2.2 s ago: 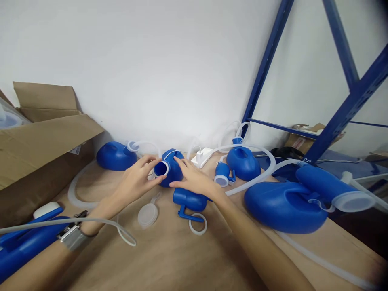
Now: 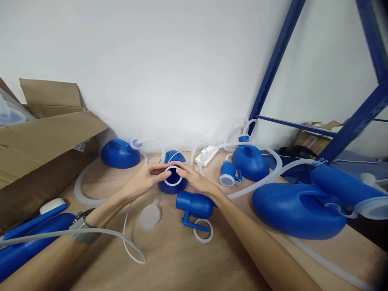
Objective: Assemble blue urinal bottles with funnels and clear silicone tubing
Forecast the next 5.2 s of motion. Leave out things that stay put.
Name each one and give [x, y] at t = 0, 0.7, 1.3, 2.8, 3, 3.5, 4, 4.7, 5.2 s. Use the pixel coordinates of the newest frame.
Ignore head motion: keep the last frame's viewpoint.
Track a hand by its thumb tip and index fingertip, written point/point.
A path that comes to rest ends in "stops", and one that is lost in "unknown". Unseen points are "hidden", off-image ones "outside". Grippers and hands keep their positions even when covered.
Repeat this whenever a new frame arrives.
blue urinal bottle: [174, 171] [172, 171] [174, 172] [169, 155] stops
blue funnel cup with handle: [195, 205] [195, 205] [195, 205] [212, 165] [207, 166] [191, 169] [169, 186] [162, 199] [200, 204]
white silicone ring: [173, 175] [173, 176] [172, 176] [165, 171] stops
white silicone ring: [203, 230] [203, 230] [203, 230] [188, 215] [162, 160] [169, 172] [144, 190] [169, 203] [182, 210]
left hand: [175, 174]/[177, 165] [174, 174]/[177, 166] [172, 167]/[175, 167] [188, 228]/[192, 211] [170, 167]/[167, 151] [177, 184]/[177, 155] [136, 135]/[167, 147] [125, 204]/[174, 163] [151, 213]/[158, 200]
right hand: [175, 169]/[166, 164] [169, 184]/[166, 162] [176, 167]/[165, 161] [212, 178]/[198, 151] [200, 178]/[195, 156] [184, 182]/[184, 159] [162, 202]/[163, 169] [146, 221]/[152, 185] [193, 215]/[195, 196]

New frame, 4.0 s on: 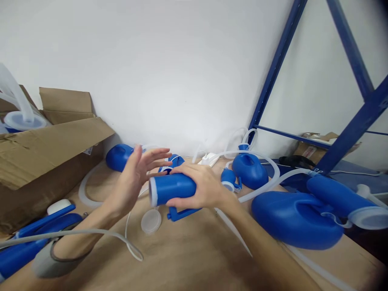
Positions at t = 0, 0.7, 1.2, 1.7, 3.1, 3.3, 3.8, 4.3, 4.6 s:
blue funnel cup with handle: [174, 189] [169, 201] [202, 208] [194, 218] [195, 191] [195, 189] [174, 204] [176, 208] [166, 203]
white silicone ring: [153, 192] [173, 205] [185, 213] [177, 222] hidden hidden hidden hidden hidden
translucent round lid with strap: [151, 221] [151, 221] [151, 221] [153, 216] [173, 189] [171, 186] [144, 201] [149, 201] [132, 208]
left hand: [148, 143]/[172, 154] [143, 200]/[180, 168] [154, 215]/[160, 204] [149, 228]/[159, 215] [176, 207]/[192, 176] [177, 214]/[187, 167] [144, 152]/[176, 160] [176, 191]/[187, 186] [168, 170]/[158, 188]
right hand: [166, 204]/[168, 174] [152, 220]/[158, 188] [194, 219]/[196, 201] [187, 215]/[187, 203] [190, 173]/[178, 177] [188, 171]/[176, 175] [167, 184]/[166, 192] [166, 181]/[161, 191] [178, 163]/[171, 160]

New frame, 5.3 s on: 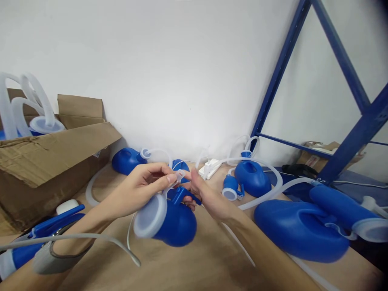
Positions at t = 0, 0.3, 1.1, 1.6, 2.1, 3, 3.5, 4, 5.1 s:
blue funnel cup with handle: [173, 221] [178, 212] [174, 202] [173, 201] [175, 200] [178, 196] hidden hidden [189, 231]
translucent round lid with strap: [150, 217] [156, 214] [154, 197] hidden hidden [156, 200] hidden hidden [173, 214]
clear corrugated tube with cap: [255, 203] [255, 203] [255, 203] [255, 203] [255, 203] [255, 203] [215, 209] [213, 183] [203, 179]
clear corrugated tube with cap: [93, 201] [93, 201] [93, 201] [93, 201] [93, 201] [93, 201] [93, 201] [93, 201] [132, 192]
left hand: [177, 175]/[172, 188] [179, 182]/[177, 194] [179, 178]/[173, 192] [175, 176]/[168, 187] [175, 178]/[167, 190] [162, 207]/[174, 182] unknown
right hand: [187, 164]/[166, 186] [181, 170]/[171, 170] [174, 184]/[169, 174] [177, 183]/[175, 167] [177, 185]/[181, 171] [191, 169]/[184, 169] [215, 213]/[207, 187] [212, 182]/[207, 179] [196, 177]/[198, 181]

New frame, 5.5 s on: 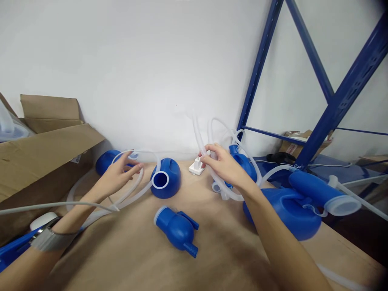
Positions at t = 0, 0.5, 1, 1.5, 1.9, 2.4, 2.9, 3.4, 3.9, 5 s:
blue urinal bottle: [166, 178] [166, 178] [166, 178] [166, 178] [166, 178] [166, 178] [171, 179] [172, 179] [174, 179] [176, 181]
clear corrugated tube with cap: [206, 160] [205, 173] [233, 192] [235, 203] [231, 204] [206, 205] [184, 213] [186, 271] [175, 267] [138, 243]
clear corrugated tube with cap: [124, 194] [122, 197] [82, 201] stops
left hand: [144, 163]/[138, 153] [156, 192]/[158, 189] [154, 182]/[153, 182] [155, 185]/[172, 174] [156, 194]/[171, 179] [141, 180]/[157, 175] [116, 158]/[125, 152] [150, 171]/[135, 183] [144, 192]/[163, 193] [155, 192]/[170, 192]
right hand: [200, 157]/[199, 159] [198, 175]/[194, 176] [225, 196]/[225, 202] [226, 207]/[219, 207] [221, 201]/[205, 197] [175, 175]/[174, 167] [169, 180]/[167, 172] [173, 174]/[172, 166] [167, 166]/[164, 161] [166, 168]/[162, 165]

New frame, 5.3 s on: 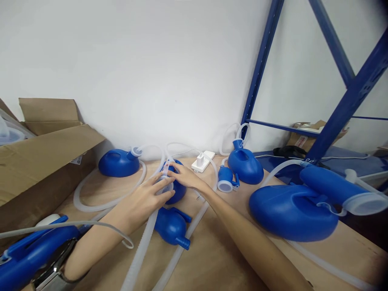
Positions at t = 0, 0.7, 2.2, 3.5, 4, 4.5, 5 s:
clear corrugated tube with cap: [139, 255] [117, 254] [76, 257] [72, 259] [70, 260] [68, 261] [74, 252]
left hand: [167, 195]/[173, 193] [167, 192]/[173, 186] [160, 182]/[166, 175] [165, 194]/[170, 174] [164, 195]/[170, 176] [164, 182]/[169, 179] [166, 177]/[168, 175]
right hand: [165, 170]/[162, 167] [167, 175]/[168, 179] [164, 184]/[162, 176] unknown

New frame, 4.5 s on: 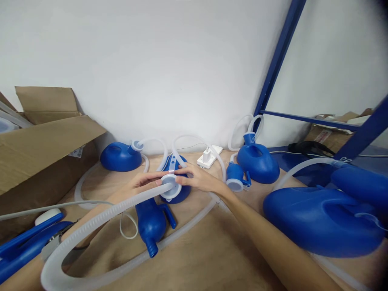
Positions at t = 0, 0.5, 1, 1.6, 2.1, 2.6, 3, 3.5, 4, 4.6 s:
clear corrugated tube with cap: [52, 273] [59, 264] [69, 249] [85, 232] [89, 230] [87, 232] [88, 231] [85, 233] [76, 240] outside
left hand: [167, 181]/[173, 177] [169, 175]/[171, 172] [158, 178]/[168, 169] [164, 178]/[165, 179] [167, 176]/[164, 175] [168, 178]/[165, 182] [165, 181]/[162, 182] [165, 182]/[161, 181] [165, 181]/[165, 183] [150, 206]/[167, 177]
right hand: [170, 181]/[167, 174] [170, 176]/[167, 182] [170, 193]/[167, 177] [164, 205]/[166, 178] [164, 204]/[166, 183] [162, 204]/[166, 184] [164, 203]/[166, 186] [162, 199]/[168, 187] [162, 198]/[169, 188] [160, 218]/[161, 179]

